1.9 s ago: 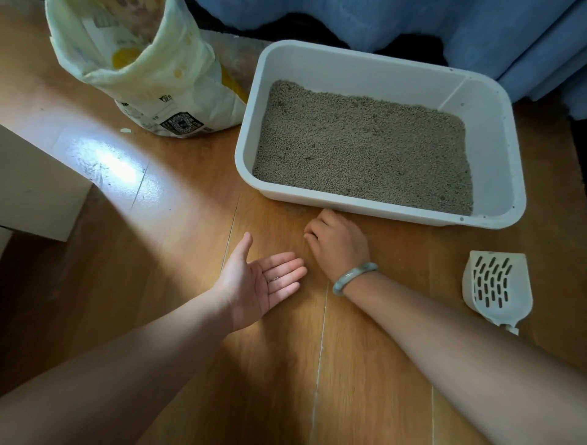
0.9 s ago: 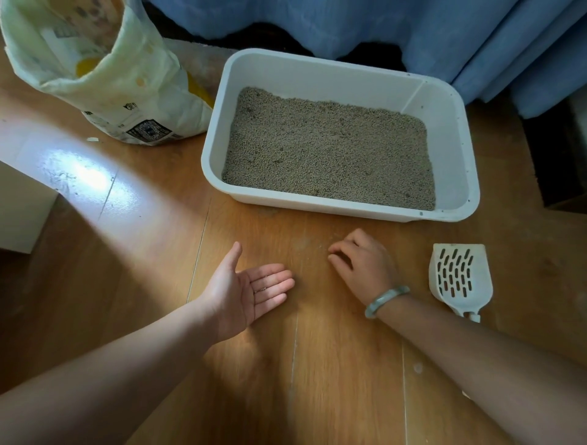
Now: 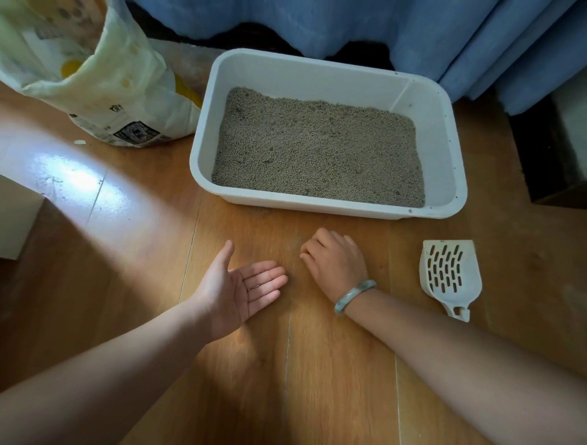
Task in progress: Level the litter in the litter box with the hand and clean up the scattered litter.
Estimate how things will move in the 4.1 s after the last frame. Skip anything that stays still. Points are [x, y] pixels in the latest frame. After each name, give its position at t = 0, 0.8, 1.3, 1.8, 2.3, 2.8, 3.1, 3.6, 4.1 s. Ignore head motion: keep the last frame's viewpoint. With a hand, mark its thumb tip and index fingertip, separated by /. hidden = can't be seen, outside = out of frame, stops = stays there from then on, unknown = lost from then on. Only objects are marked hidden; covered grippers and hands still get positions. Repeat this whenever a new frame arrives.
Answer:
white slotted litter scoop: [452, 282] [452, 282] [452, 282] [452, 282] [452, 282] [458, 275] [498, 236] [488, 231] [497, 240]
left hand: [236, 240]/[279, 267] [268, 234]/[311, 262] [341, 235]/[386, 266] [388, 235]/[431, 258] [382, 221]/[418, 240] [387, 226]/[424, 244] [376, 225]/[413, 245] [360, 230]/[397, 249] [340, 231]/[377, 251]
right hand: [303, 257]/[307, 256] [299, 267]/[304, 272] [367, 286]/[363, 286] [434, 281]/[426, 284] [436, 270]/[439, 270] [449, 297]/[486, 261] [492, 261]/[528, 234] [485, 258]/[519, 233] [454, 247]/[457, 232]

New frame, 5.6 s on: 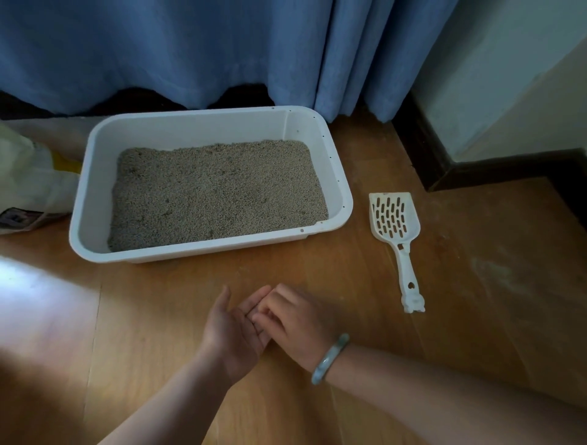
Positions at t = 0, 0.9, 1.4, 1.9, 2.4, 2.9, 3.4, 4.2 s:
left hand: [231, 284]/[275, 290] [162, 282]/[206, 279] [166, 281]/[210, 279] [146, 288]/[192, 284] stops
right hand: [257, 309]/[267, 315] [242, 269]/[238, 258] [268, 268]/[264, 251] [247, 295]/[230, 281] [224, 291]/[227, 289] [218, 287]/[223, 291] [222, 290]/[224, 288] [161, 318]/[178, 323]

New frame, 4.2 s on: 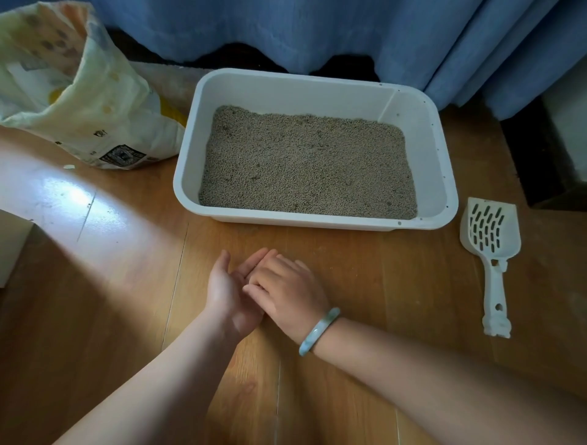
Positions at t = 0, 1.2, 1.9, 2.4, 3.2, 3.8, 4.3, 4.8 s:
left hand: [231, 248]/[273, 250] [235, 245]/[279, 250] [299, 176]/[365, 179] unknown
right hand: [247, 280]/[258, 288] [284, 246]/[287, 248] [395, 174]/[380, 181] outside unknown

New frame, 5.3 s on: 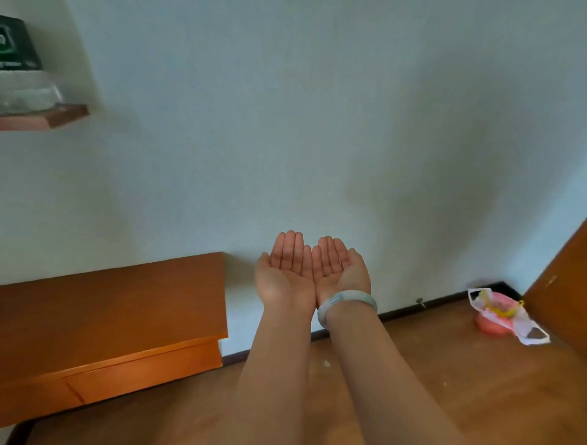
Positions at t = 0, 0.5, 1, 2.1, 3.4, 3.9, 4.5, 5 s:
left hand: [269, 253]/[291, 232] [393, 222]/[411, 212] [480, 218]/[502, 212] [575, 192]/outside [530, 255]/[540, 255] [510, 282]/[519, 282] [504, 285]/[514, 288] [514, 295]/[515, 297]
right hand: [348, 247]/[328, 238] [451, 234]/[441, 224] [539, 234]/[528, 226] outside [558, 266]/[553, 261] [533, 293]/[529, 288] [533, 296]/[527, 292] [533, 294]/[520, 293]

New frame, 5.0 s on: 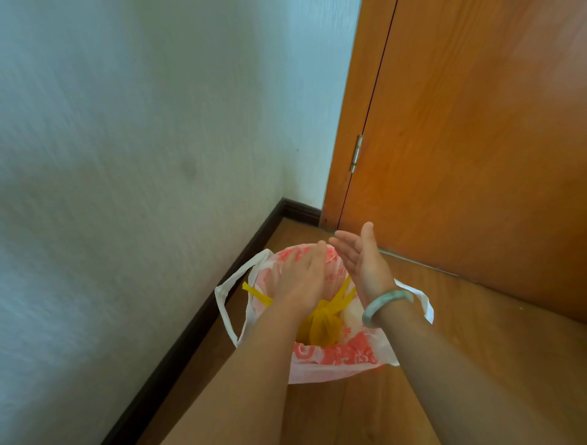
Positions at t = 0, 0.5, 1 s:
left hand: [319, 248]/[320, 246] [305, 258]/[304, 246] [317, 259]/[314, 257]
right hand: [369, 222]/[330, 232] [329, 247]/[321, 240] [324, 262]/[321, 261]

